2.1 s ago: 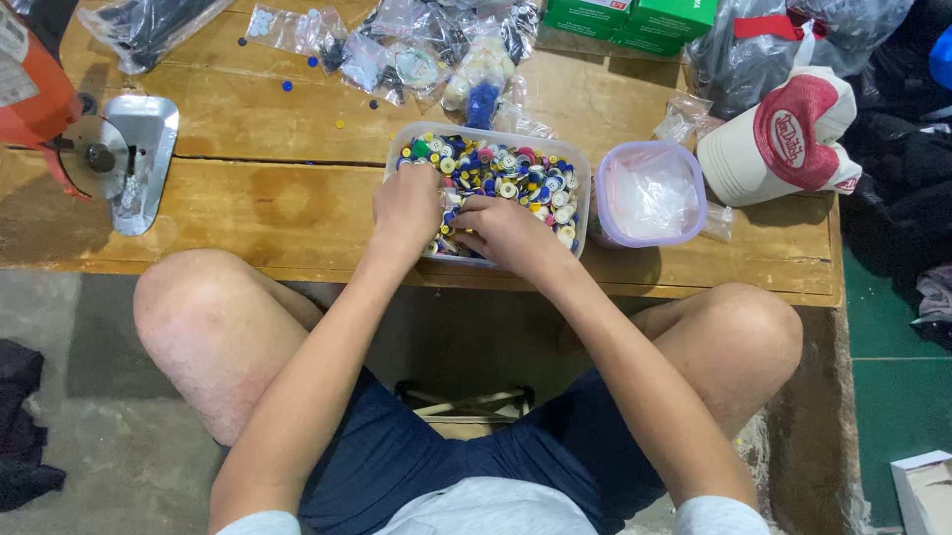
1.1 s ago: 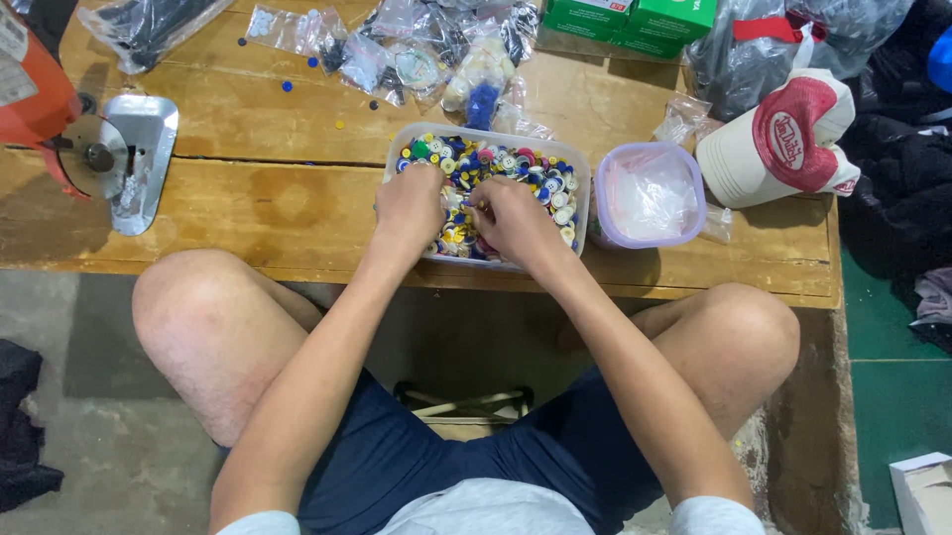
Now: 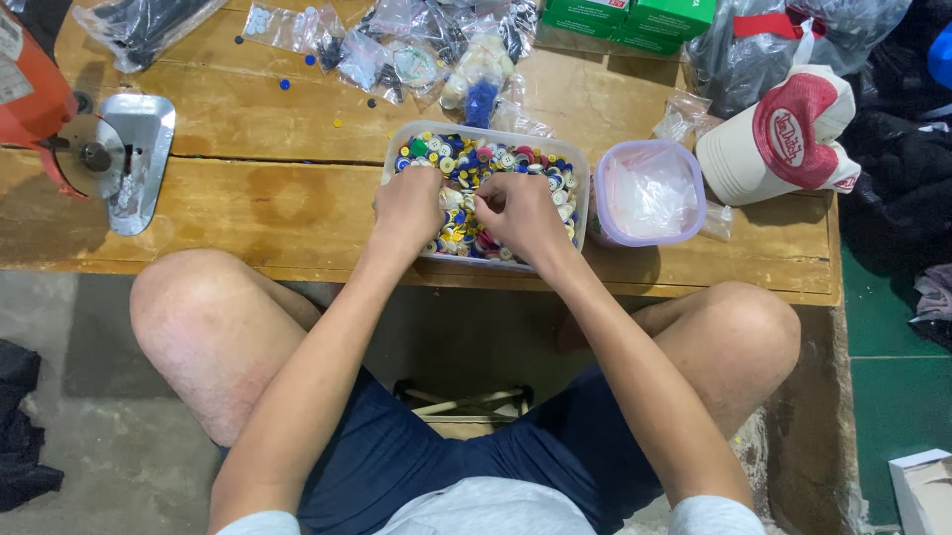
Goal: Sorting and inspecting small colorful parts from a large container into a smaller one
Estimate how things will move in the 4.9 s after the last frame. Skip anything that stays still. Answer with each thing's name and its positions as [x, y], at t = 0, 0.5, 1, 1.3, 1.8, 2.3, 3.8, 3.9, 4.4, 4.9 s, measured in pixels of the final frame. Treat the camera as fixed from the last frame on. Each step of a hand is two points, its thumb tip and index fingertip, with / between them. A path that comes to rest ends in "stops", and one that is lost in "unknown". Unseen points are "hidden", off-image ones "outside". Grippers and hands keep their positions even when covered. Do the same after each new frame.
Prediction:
small clear plastic bag of yellow buttons: [449, 196] [449, 179] [448, 171] [440, 169] [451, 206] [442, 194] [447, 182] [445, 180] [452, 182] [443, 165]
bunch of yellow buttons: hidden [485, 178] [492, 186] [491, 186] hidden hidden [475, 184] [476, 182] [489, 184] [504, 168]
left hand: [433, 204]/[438, 191] [474, 180]/[476, 173] [482, 171]/[481, 161] [461, 172]/[463, 161] [445, 211]/[458, 199] [438, 200]/[444, 186] [463, 186]/[468, 176] [467, 186]/[471, 176] [476, 184]/[481, 168] [477, 168]/[471, 143]
right hand: [476, 199]/[474, 194] [482, 188]/[486, 166] [487, 172]/[475, 163] [486, 174]/[477, 166] [489, 214]/[472, 204] [475, 223]/[471, 210] [483, 188]/[477, 184] [481, 188]/[476, 183] [495, 182]/[472, 165] [513, 176]/[493, 146]

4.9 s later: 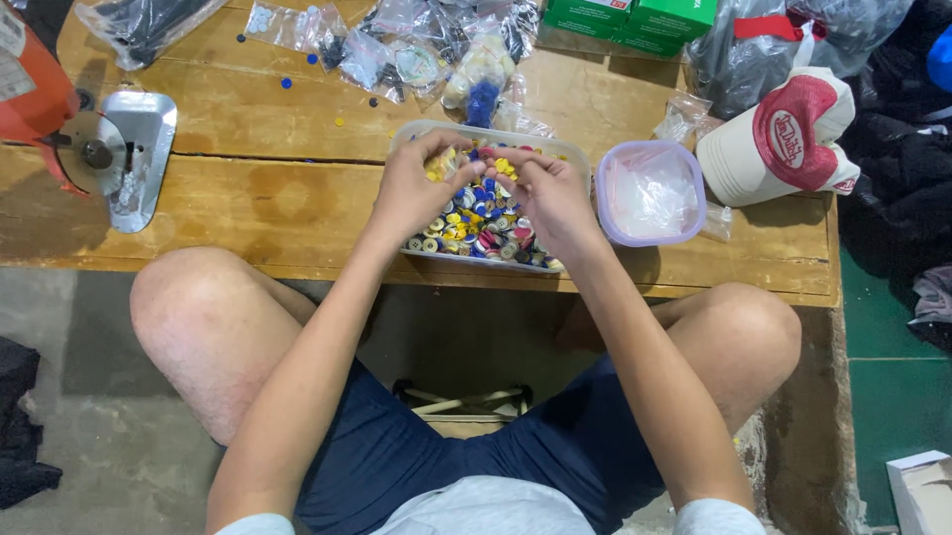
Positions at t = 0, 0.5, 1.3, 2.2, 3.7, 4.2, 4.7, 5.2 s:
small clear plastic bag of yellow buttons: [443, 165] [463, 190] [410, 140] [438, 187] [457, 221] [461, 217] [461, 193] [463, 199]
left hand: [478, 168]/[472, 143] [489, 205]/[485, 166] [431, 113]/[433, 111] [448, 195]/[445, 177] [455, 226]/[460, 212] [452, 219]/[457, 205] [455, 197]/[471, 182] [455, 206]/[471, 189]
right hand: [513, 176]/[493, 146] [502, 181]/[474, 157] [474, 224]/[459, 215] [467, 215]/[464, 211] [566, 201]/[559, 200] [503, 185]/[498, 183] [502, 189]/[490, 181] [495, 213]/[486, 200]

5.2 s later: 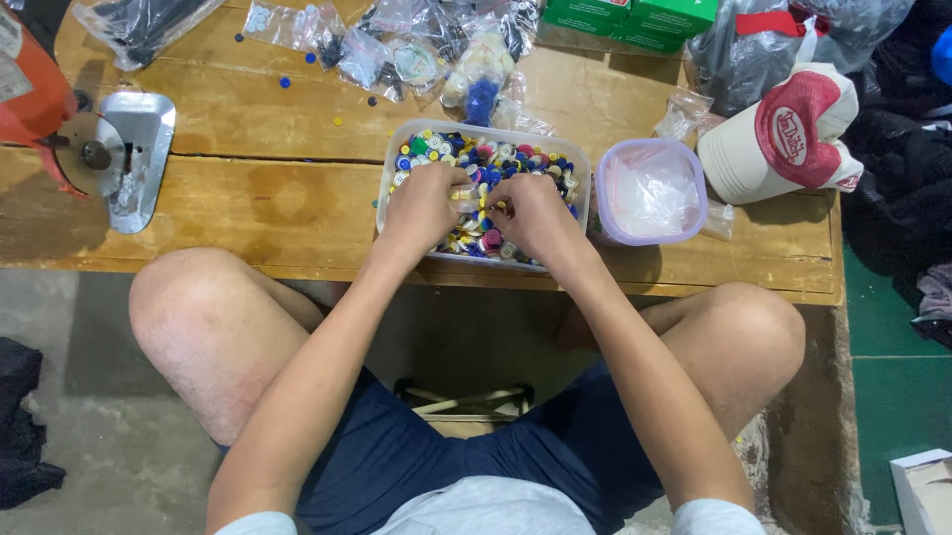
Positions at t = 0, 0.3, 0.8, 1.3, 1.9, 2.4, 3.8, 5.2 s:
small clear plastic bag of yellow buttons: [463, 198] [458, 189] [470, 211] [458, 190] [454, 182] [453, 181] [457, 207] [453, 198]
left hand: [455, 205]/[470, 187] [462, 199]/[474, 176] [448, 215]/[477, 200] [451, 203]/[466, 182] [468, 187]/[475, 177] [471, 187]/[474, 176] [458, 216]/[467, 198] [450, 204]/[460, 189]
right hand: [495, 211]/[486, 198] [501, 190]/[494, 179] [503, 217]/[491, 207] [491, 220]/[482, 209] [497, 222]/[491, 215] [489, 197]/[482, 188] [492, 214]/[487, 209] [479, 235]/[471, 222]

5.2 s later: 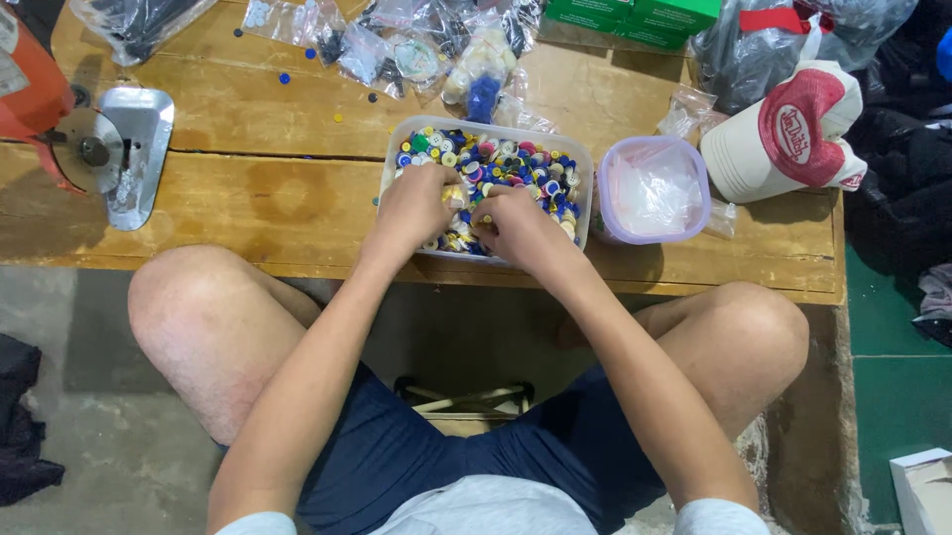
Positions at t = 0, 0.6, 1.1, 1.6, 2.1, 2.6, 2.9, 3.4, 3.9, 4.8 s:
small clear plastic bag of yellow buttons: [454, 196] [455, 200] [453, 189] [451, 168] [447, 161] [464, 170] [464, 171] [448, 166] [465, 182] [451, 182]
bunch of yellow buttons: hidden hidden [493, 201] [487, 179] [486, 166] [495, 168] [503, 162] [519, 147] hidden hidden
left hand: [452, 202]/[461, 187] [453, 203]/[461, 189] [458, 197]/[463, 183] [480, 175]/[477, 163] [475, 165]/[474, 154] [483, 165]/[487, 154] [495, 165]/[503, 138] [485, 164]/[475, 156] [492, 188]/[486, 174] [445, 195]/[445, 180]
right hand: [480, 233]/[472, 220] [482, 225]/[475, 214] [475, 209]/[478, 204] [495, 182]/[488, 170] [501, 171]/[487, 150] [499, 175]/[488, 149] [506, 170]/[498, 143] [522, 158]/[515, 128] [481, 178]/[468, 159] [524, 214]/[538, 177]

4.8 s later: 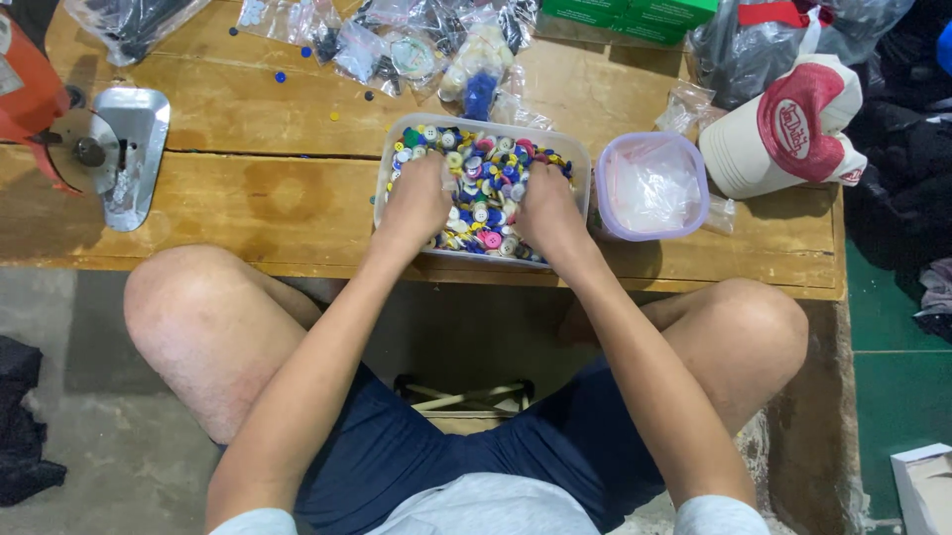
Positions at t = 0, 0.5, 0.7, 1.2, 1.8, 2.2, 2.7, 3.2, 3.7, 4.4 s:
small clear plastic bag of yellow buttons: [448, 180] [452, 171] [450, 169] [443, 171] [445, 179] [443, 180] [447, 183] [444, 168] [436, 161] [440, 158]
left hand: [442, 193]/[441, 178] [467, 157]/[473, 153] [466, 158]/[470, 153] [466, 173]/[468, 155] [459, 187]/[465, 172] [448, 186]/[456, 171] [443, 193]/[455, 180] [462, 172]/[465, 161] [467, 158]/[467, 146] [479, 156]/[474, 143]
right hand: [522, 211]/[535, 174] [509, 173]/[490, 157] [513, 173]/[500, 157] [504, 182]/[479, 167] [500, 175]/[495, 171] [488, 198]/[480, 192] [493, 177]/[490, 169] [488, 171]/[480, 157] [488, 148]/[486, 133] [485, 158]/[488, 142]

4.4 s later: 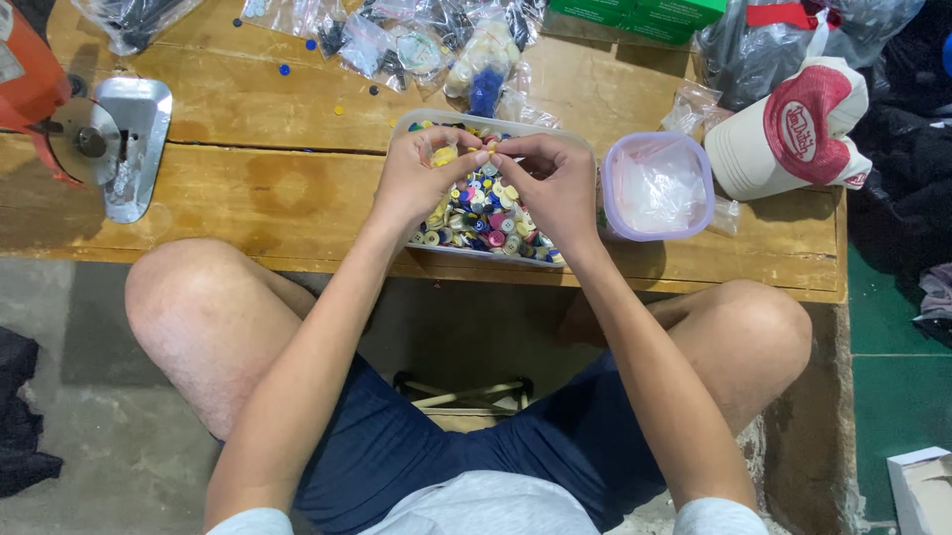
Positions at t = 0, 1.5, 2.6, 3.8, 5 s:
small clear plastic bag of yellow buttons: [446, 155] [453, 195] [470, 182] [481, 154] [435, 151]
left hand: [485, 154]/[480, 140] [479, 148]/[490, 139] [517, 201]/[507, 162] [494, 180]/[494, 153] [464, 135]/[475, 141]
right hand: [492, 156]/[495, 139] [496, 155]/[490, 141] [489, 173]/[487, 164] [505, 147]/[508, 137] [507, 190]/[501, 178]

